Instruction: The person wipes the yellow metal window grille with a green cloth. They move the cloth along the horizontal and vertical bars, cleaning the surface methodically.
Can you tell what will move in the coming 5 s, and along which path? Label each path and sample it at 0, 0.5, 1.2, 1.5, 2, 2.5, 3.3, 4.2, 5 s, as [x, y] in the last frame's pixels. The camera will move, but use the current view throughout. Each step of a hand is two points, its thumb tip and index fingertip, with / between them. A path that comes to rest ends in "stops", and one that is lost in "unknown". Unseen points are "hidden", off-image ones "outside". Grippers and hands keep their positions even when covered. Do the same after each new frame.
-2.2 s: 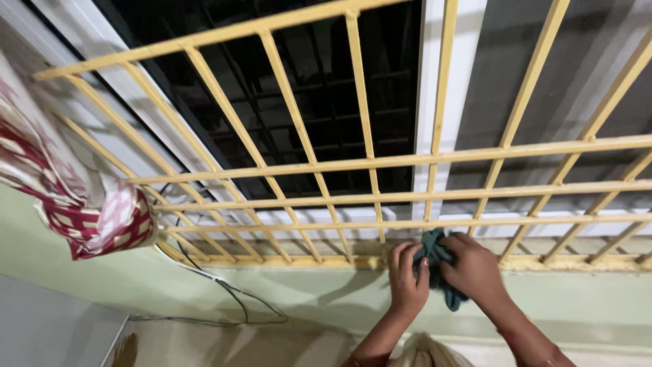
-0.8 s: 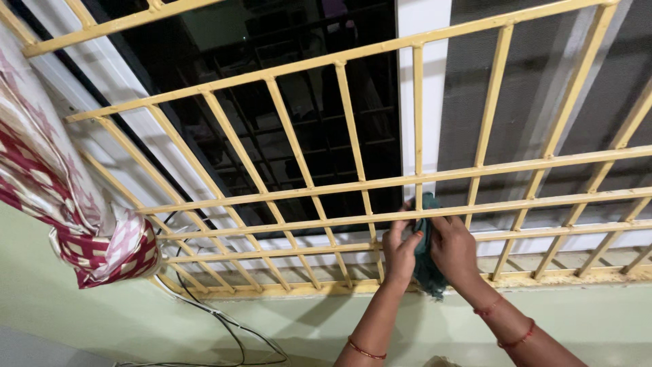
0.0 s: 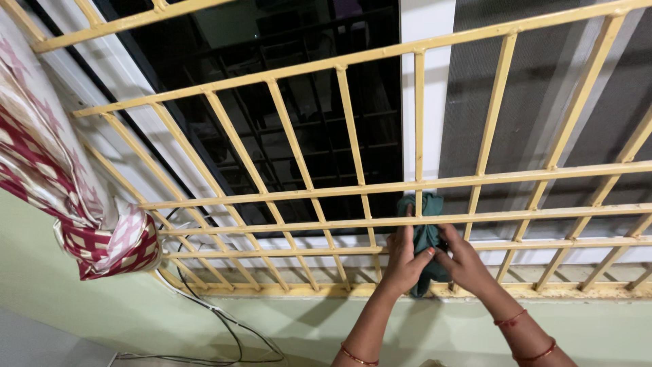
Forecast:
green cloth: [426, 236] [461, 251] [454, 158] [450, 122] [447, 92] [452, 140] [428, 56] [613, 39] [486, 118]
left hand: [433, 247]/[410, 207] [415, 240]/[412, 224] [455, 186]/[416, 140] [456, 193]/[413, 141] [461, 201]/[418, 143] [458, 201]/[420, 137] [417, 89]/[387, 40] [463, 107]/[435, 53] [439, 154]/[400, 113]
right hand: [434, 252]/[435, 218] [468, 255]/[481, 245] [453, 120]/[455, 93] [442, 144]/[432, 113] [441, 101]/[440, 68] [444, 159]/[441, 151] [415, 39]/[433, 23] [650, 38]/outside [495, 133]/[494, 118]

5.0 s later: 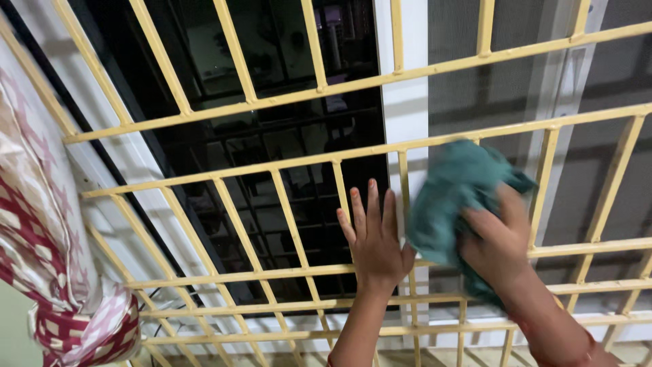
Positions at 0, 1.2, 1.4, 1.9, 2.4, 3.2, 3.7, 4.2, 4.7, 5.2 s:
green cloth: [456, 204] [451, 293] [506, 181] [487, 250] [513, 182] [464, 269] [430, 294] [418, 302] [492, 303] [547, 281]
left hand: [420, 231]/[385, 193] [449, 320]/[427, 279] [443, 296]/[420, 258] [430, 280]/[421, 257] [428, 277]/[417, 254] [483, 351]/[466, 301] [425, 347]/[407, 306] [429, 348]/[412, 305] [475, 346]/[475, 308] [544, 319]/[527, 281]
right hand: [465, 217]/[462, 205] [483, 305]/[466, 277] [473, 224]/[484, 190] [486, 268]/[488, 260] [521, 173]/[537, 151] [448, 307]/[452, 294] [410, 332]/[407, 320] [418, 330]/[417, 318] [501, 315]/[503, 305] [539, 311]/[532, 292]

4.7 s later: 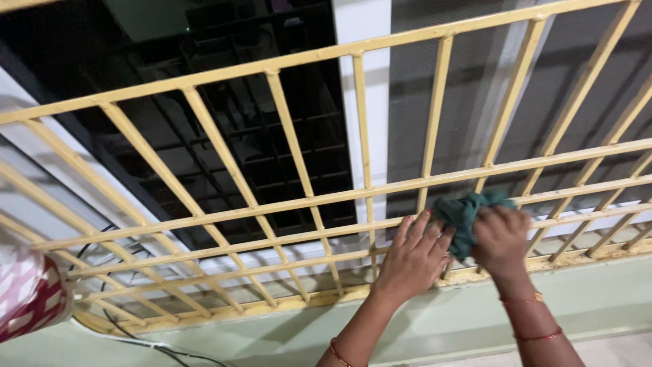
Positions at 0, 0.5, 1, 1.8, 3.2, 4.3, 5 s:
green cloth: [464, 218] [518, 191] outside [560, 188] [436, 226] [345, 229] [319, 223]
left hand: [449, 260]/[450, 226] [513, 226]/[501, 193] [517, 209]/[512, 189] [601, 254]/[589, 201] [444, 264]/[419, 235] [349, 273]/[299, 254] [310, 241]/[311, 224]
right hand: [471, 228]/[475, 219] [507, 220]/[503, 203] outside [556, 200]/[561, 182] [455, 252]/[443, 239] [376, 244]/[356, 230] [328, 247]/[312, 237]

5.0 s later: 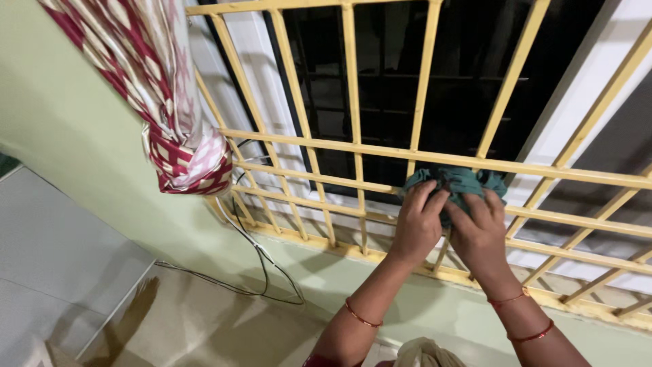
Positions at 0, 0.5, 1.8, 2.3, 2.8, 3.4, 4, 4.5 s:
green cloth: [455, 189] [434, 197] [368, 159] [324, 168] [302, 171] [296, 194] [347, 235] [348, 267]
left hand: [437, 203]/[445, 187] [407, 209]/[420, 193] [355, 192]/[354, 162] [322, 196]/[315, 168] [303, 198]/[286, 177] [296, 213]/[281, 197] [324, 251]/[329, 240] [343, 261]/[354, 250]
right hand: [455, 214]/[446, 198] [435, 219]/[423, 203] [366, 199]/[355, 173] [320, 202]/[308, 185] [303, 203]/[286, 182] [300, 220]/[291, 214] [345, 258]/[333, 244] [357, 284]/[336, 260]

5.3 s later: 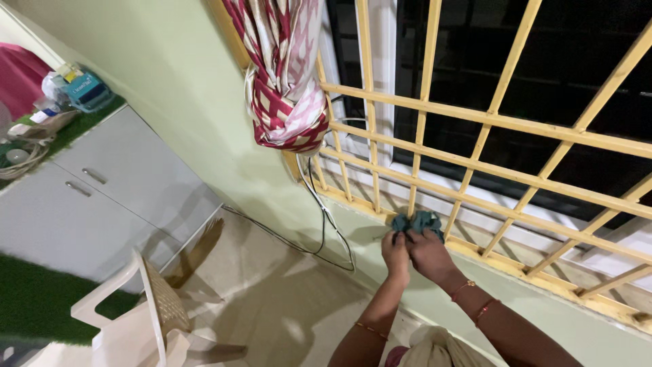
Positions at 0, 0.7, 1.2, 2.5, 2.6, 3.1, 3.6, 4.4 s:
green cloth: [417, 225] [447, 236] [442, 241] [505, 262] [502, 257] [532, 271] [543, 282] [577, 295]
left hand: [400, 236]/[399, 233] [432, 243]/[428, 235] [416, 240]/[438, 241] [480, 277]/[479, 254] [476, 279]/[480, 257] [474, 287]/[490, 259] [477, 273]/[484, 259] [487, 272]/[493, 255]
right hand: [415, 254]/[407, 245] [443, 261]/[432, 245] [454, 256]/[455, 234] [495, 281]/[499, 260] [492, 282]/[493, 258] [523, 279]/[540, 266] [545, 297]/[557, 279] [567, 311]/[583, 293]

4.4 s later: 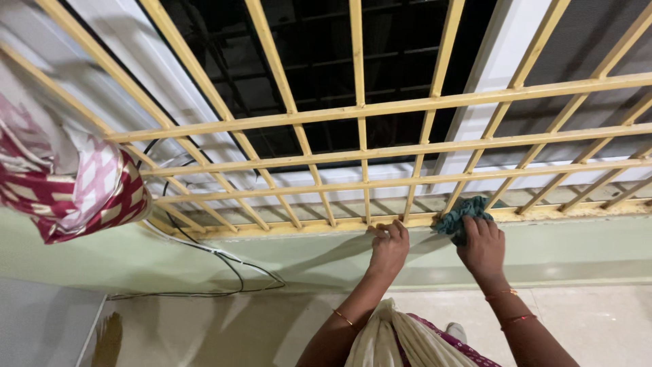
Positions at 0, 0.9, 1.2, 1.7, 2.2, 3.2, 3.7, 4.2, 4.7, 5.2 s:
green cloth: [461, 219] [421, 232] [414, 243] [419, 240] [393, 259] [395, 269] [411, 239] [409, 227] [387, 225] [358, 229]
left hand: [395, 235]/[393, 218] [401, 241]/[398, 228] [406, 260]/[398, 240] [392, 251]/[407, 253] [372, 243]/[367, 232] [371, 252]/[388, 250] [397, 251]/[395, 238] [409, 250]/[404, 233] [376, 241]/[378, 229] [358, 252]/[350, 229]
right hand: [460, 235]/[463, 216] [434, 244]/[432, 225] [426, 246]/[418, 231] [448, 228]/[446, 224] [432, 263]/[428, 261] [401, 272]/[396, 253] [430, 250]/[425, 232] [429, 240]/[422, 226] [396, 245]/[391, 229] [371, 244]/[361, 235]

